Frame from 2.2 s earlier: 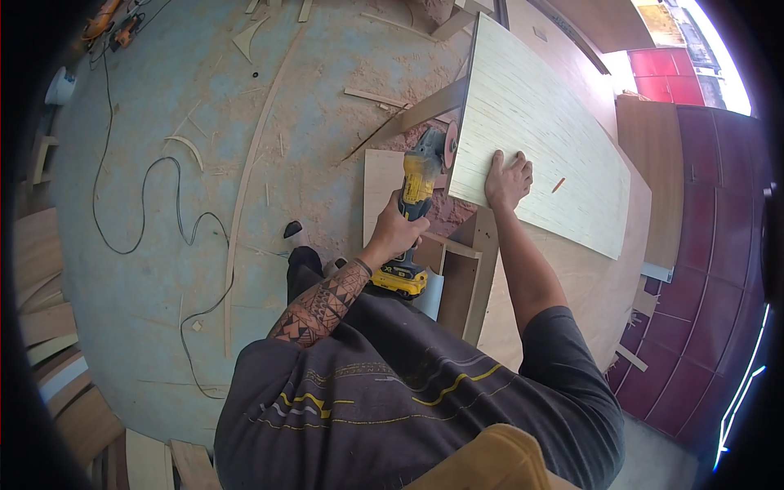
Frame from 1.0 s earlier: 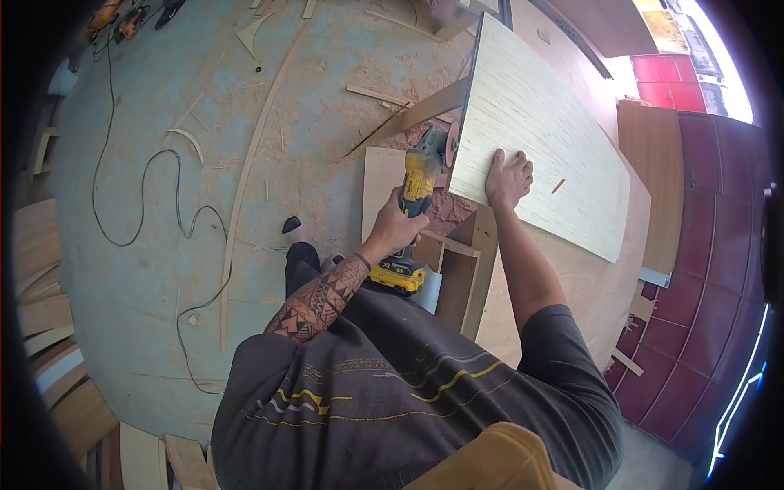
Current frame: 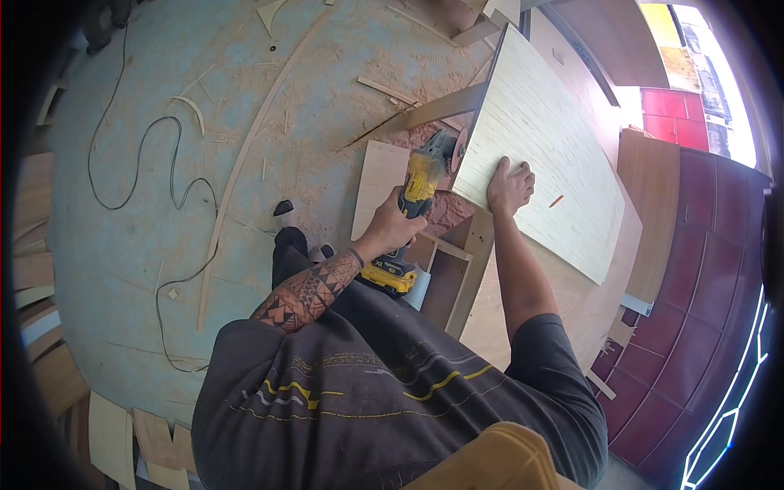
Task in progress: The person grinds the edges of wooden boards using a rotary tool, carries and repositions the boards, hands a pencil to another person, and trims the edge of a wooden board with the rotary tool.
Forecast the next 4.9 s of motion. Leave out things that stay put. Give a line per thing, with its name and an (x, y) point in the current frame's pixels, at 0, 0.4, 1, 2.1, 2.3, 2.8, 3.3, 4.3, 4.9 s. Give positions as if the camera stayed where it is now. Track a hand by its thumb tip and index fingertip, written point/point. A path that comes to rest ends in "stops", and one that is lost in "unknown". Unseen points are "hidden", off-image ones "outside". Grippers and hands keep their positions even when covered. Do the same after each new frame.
right hand: (504, 158)/(527, 164) (505, 157)/(527, 163) (504, 157)/(527, 164) (505, 152)/(527, 159) (504, 152)/(526, 159) (503, 151)/(525, 158) (504, 148)/(526, 156) (505, 144)/(527, 151) (504, 142)/(526, 150)

